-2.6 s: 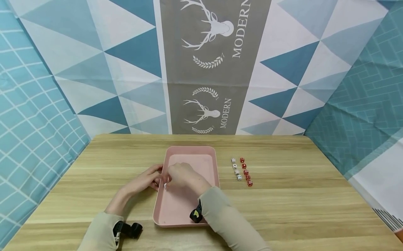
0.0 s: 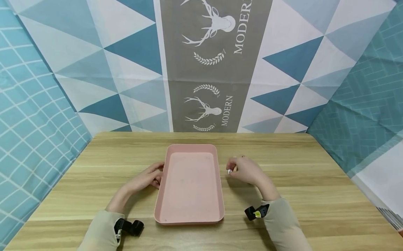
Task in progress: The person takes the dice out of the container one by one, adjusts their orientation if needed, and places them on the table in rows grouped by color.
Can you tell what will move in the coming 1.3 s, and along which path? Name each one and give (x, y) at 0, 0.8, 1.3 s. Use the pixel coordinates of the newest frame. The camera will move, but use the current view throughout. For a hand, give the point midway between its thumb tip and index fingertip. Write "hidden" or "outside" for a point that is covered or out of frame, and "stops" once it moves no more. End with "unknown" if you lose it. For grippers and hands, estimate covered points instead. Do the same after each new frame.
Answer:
white die: (230, 172) (241, 178) hidden
right hand: (226, 174) (239, 180) unknown

